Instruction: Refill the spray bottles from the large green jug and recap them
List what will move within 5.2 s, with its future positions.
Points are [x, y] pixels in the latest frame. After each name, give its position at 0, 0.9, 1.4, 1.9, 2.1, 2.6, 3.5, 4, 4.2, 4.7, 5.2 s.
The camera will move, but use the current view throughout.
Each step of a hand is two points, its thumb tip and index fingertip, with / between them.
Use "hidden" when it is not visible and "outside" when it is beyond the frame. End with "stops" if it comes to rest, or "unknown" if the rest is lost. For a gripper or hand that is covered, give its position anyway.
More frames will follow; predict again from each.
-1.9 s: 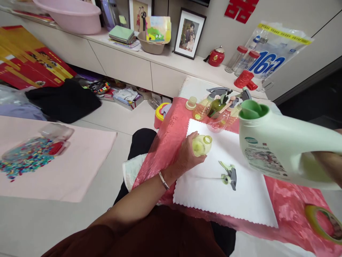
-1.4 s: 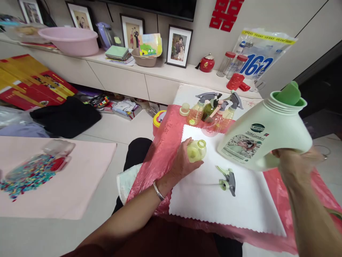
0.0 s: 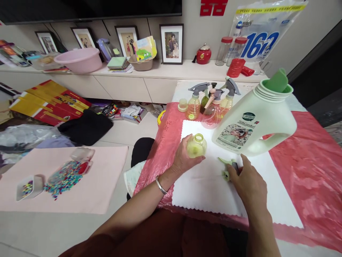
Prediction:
grey and green trigger spray head: [231, 170] [232, 174] [230, 161] [227, 139] [224, 125] [207, 125] [205, 124] [201, 126] [203, 127] [201, 128] [201, 130]
right hand: [230, 164]/[240, 156] [228, 167]/[232, 167] unknown

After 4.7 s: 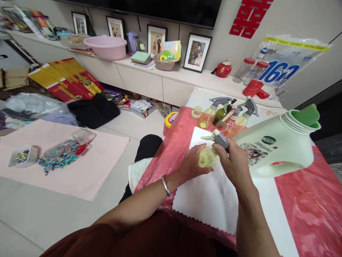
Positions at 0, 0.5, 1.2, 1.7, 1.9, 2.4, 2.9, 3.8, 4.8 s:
left hand: [214, 172]/[207, 145] [214, 172]/[205, 145] [217, 159]/[212, 143] [216, 158]/[212, 144] [216, 158]/[213, 145] [216, 156]/[214, 145] stops
right hand: [215, 143]/[219, 148] [214, 148]/[217, 148] [214, 149]/[217, 147] [212, 147]/[218, 147] [213, 147]/[219, 147] [216, 149]/[219, 147] [217, 149]/[218, 146] [215, 151]/[215, 149] [214, 150]/[215, 145]

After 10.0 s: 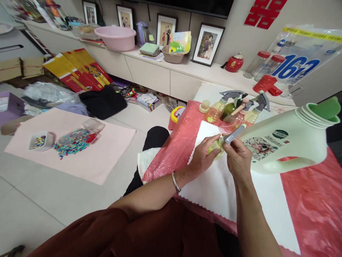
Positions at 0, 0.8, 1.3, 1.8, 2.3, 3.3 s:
grey and green trigger spray head: [235, 134] [240, 139] [232, 134] [232, 137] [230, 135] [228, 137]
right hand: [223, 142]/[222, 136] [226, 146]/[230, 140] [222, 143]/[225, 137] [222, 144]/[223, 138] [224, 144]/[222, 138] [213, 145]/[221, 143]

